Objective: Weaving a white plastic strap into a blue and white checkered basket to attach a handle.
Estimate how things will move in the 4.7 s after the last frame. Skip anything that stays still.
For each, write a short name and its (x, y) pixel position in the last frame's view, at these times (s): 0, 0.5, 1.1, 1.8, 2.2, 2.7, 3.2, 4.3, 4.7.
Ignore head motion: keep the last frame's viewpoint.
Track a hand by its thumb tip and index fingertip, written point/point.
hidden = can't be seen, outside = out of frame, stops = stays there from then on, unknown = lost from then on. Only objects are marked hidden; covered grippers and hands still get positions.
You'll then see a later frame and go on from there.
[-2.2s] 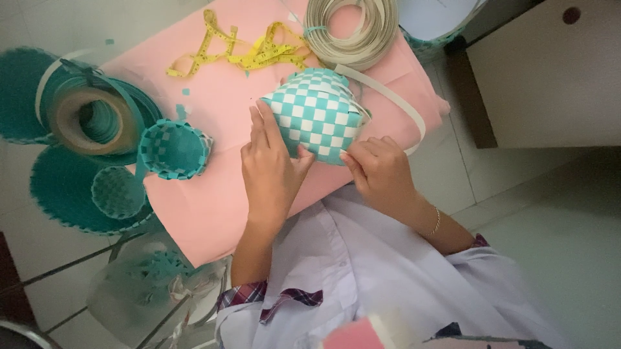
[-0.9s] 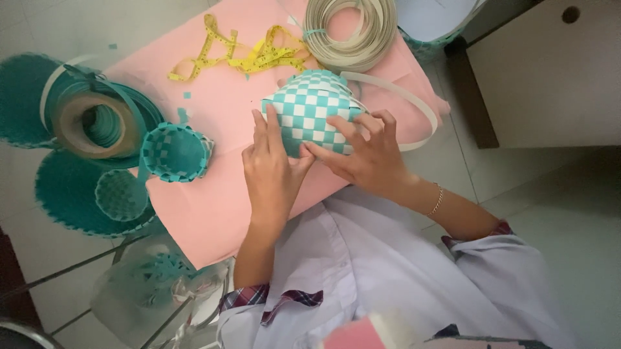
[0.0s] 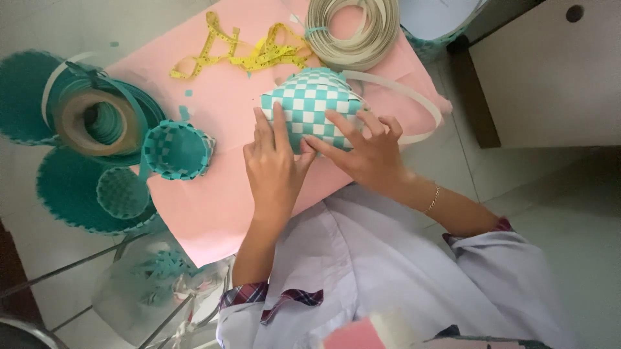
teal and white checkered basket: (313, 109) (322, 112) (322, 113) (323, 110) (325, 108) (324, 107) (326, 106) (329, 113) (333, 115)
white plastic strap: (421, 100) (418, 103) (406, 113) (420, 104) (420, 104) (420, 104) (420, 104) (420, 104) (425, 109)
left hand: (304, 141)/(279, 105) (308, 143)/(287, 106) (306, 143)/(287, 106) (312, 145)/(292, 106) (312, 139)/(293, 102) (296, 133)/(285, 100) (314, 130)/(277, 83) (331, 132)/(280, 107) (337, 139)/(278, 109)
right hand: (326, 145)/(305, 140) (365, 149)/(366, 156) (363, 150)/(362, 156) (328, 155)/(315, 143) (330, 149)/(316, 139) (333, 149)/(318, 136) (335, 147)/(319, 135) (333, 164)/(332, 96) (376, 155)/(379, 156)

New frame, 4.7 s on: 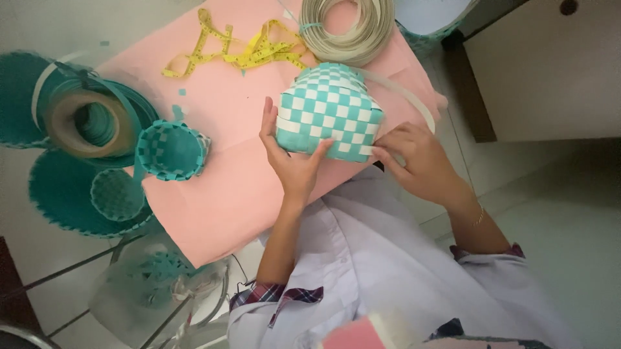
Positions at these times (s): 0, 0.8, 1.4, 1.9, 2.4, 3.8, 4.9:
white plastic strap: (420, 105) (427, 110) (422, 115) (412, 121) (419, 119) (410, 119) (415, 124)
left hand: (332, 136)/(272, 106) (331, 138)/(271, 108) (326, 133)/(273, 107) (330, 135)/(274, 108) (333, 136)/(275, 106) (335, 135)/(274, 103) (296, 142)/(286, 145)
right hand: (372, 152)/(375, 153) (364, 153)/(366, 162) (370, 154)/(371, 166) (365, 157)/(368, 171) (365, 155)/(368, 168) (366, 151)/(368, 163) (349, 165)/(358, 167)

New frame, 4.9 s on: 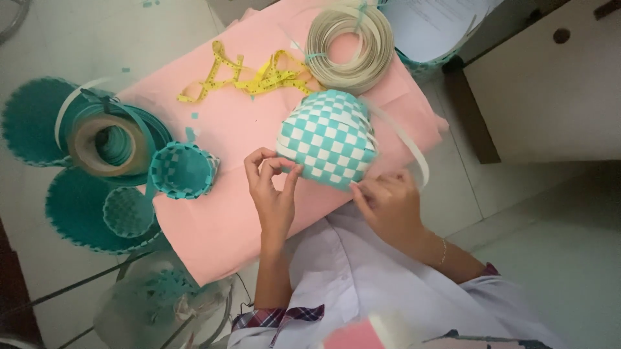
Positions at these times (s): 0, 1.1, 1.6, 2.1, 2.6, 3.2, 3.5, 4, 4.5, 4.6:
white plastic strap: (412, 147) (407, 141) (407, 141) (407, 141) (424, 129) (400, 135) (402, 134) (405, 132) stops
left hand: (300, 164)/(291, 166) (306, 164)/(288, 154) (306, 164)/(298, 170) (298, 164)/(287, 156) (320, 167)/(296, 126) (303, 163)/(292, 123) (286, 156)/(297, 122) (303, 158)/(295, 123) (309, 157)/(294, 122) (309, 158)/(293, 122)
right hand: (351, 185)/(360, 187) (320, 175)/(324, 134) (317, 181)/(329, 134) (319, 178)/(337, 125) (336, 178)/(348, 115) (373, 163)/(377, 167) (379, 162)/(379, 171) (383, 164)/(380, 173) (376, 165)/(378, 177) (376, 164)/(376, 175)

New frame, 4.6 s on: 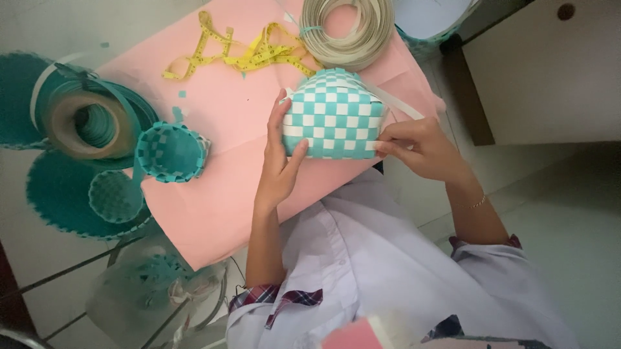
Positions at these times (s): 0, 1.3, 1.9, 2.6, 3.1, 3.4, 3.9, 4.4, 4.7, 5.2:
teal and white checkered basket: (332, 115) (332, 118) (331, 121) (336, 124) (341, 123) (341, 125) (337, 117) (340, 117) stops
white plastic strap: (409, 111) (420, 109) (414, 116) (422, 129) (421, 129) (421, 131) stops
left hand: (306, 139)/(289, 99) (305, 148)/(282, 89) (299, 153)/(276, 95) (296, 155)/(279, 96) (297, 155)/(283, 96) (299, 155)/(284, 98) (289, 140)/(285, 91) (296, 139)/(293, 93) (298, 138)/(299, 93) (297, 134)/(300, 91)
right hand: (376, 144)/(376, 157) (372, 147)/(380, 160) (365, 158)/(375, 167) (364, 169)/(371, 178) (366, 169)/(371, 178) (365, 169)/(372, 179) (364, 166)/(376, 175) (365, 161)/(380, 174) (365, 162)/(379, 173) (363, 164)/(374, 176)

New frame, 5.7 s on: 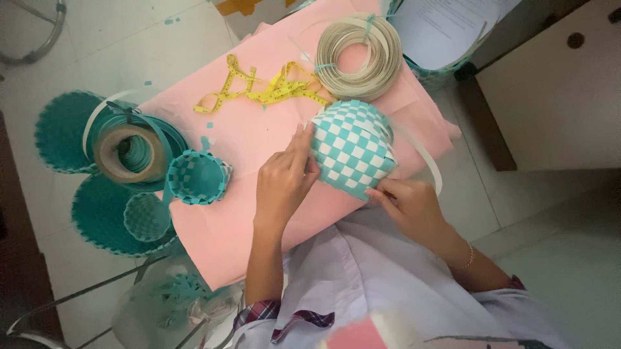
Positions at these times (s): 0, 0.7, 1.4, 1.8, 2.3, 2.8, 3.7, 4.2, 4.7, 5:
white plastic strap: (428, 160) (426, 161) (421, 166) (432, 161) (442, 161) (437, 151) (426, 151) (424, 155) (426, 161) (428, 162)
left hand: (306, 158)/(311, 123) (308, 164)/(322, 131) (311, 160)/(320, 129) (309, 162)/(319, 132) (310, 163)/(317, 139) (309, 163)/(318, 136) (315, 164)/(326, 138) (317, 165)/(333, 141) stops
right hand: (372, 189)/(382, 201) (371, 190)/(383, 200) (369, 193)/(378, 200) (371, 189)/(384, 189) outside/(489, 334) (390, 175)/(404, 165) (382, 183)/(387, 192) (380, 184)/(383, 192) stops

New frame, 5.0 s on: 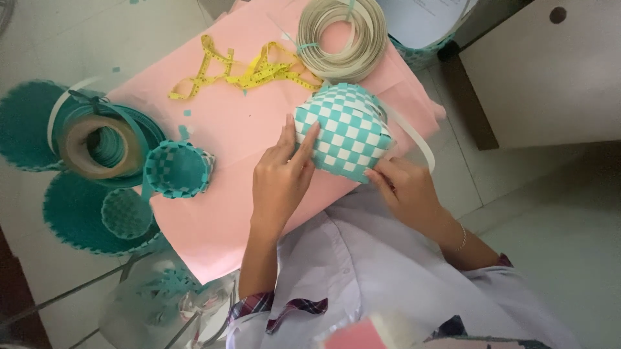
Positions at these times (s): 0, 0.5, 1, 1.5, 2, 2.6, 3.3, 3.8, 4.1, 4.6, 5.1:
teal and white checkered basket: (343, 131) (345, 129) (344, 129) (345, 129) (352, 127) (353, 127) (355, 127) (356, 128) (357, 127) (354, 126) (351, 125)
white plastic strap: (421, 143) (426, 137) (422, 141) (416, 142) (428, 139) (419, 142) (431, 142) (426, 146) (428, 145) (439, 143) (440, 140)
left hand: (303, 154)/(320, 125) (303, 148)/(318, 120) (302, 151)/(314, 122) (303, 154)/(315, 121) (315, 150)/(310, 112) (322, 144)/(307, 116) (337, 146)/(294, 106) (340, 146)/(303, 111) (341, 147)/(304, 110) (339, 145)/(302, 111) (333, 143)/(298, 111)
right hand: (369, 170)/(377, 178) (370, 168)/(378, 178) (369, 169)/(376, 180) (367, 168)/(374, 181) (383, 165)/(385, 176) (381, 168)/(386, 186) (387, 168)/(387, 179) (386, 167)/(387, 184) (386, 166)/(389, 184) (384, 165)/(388, 179) (388, 166)/(393, 182)

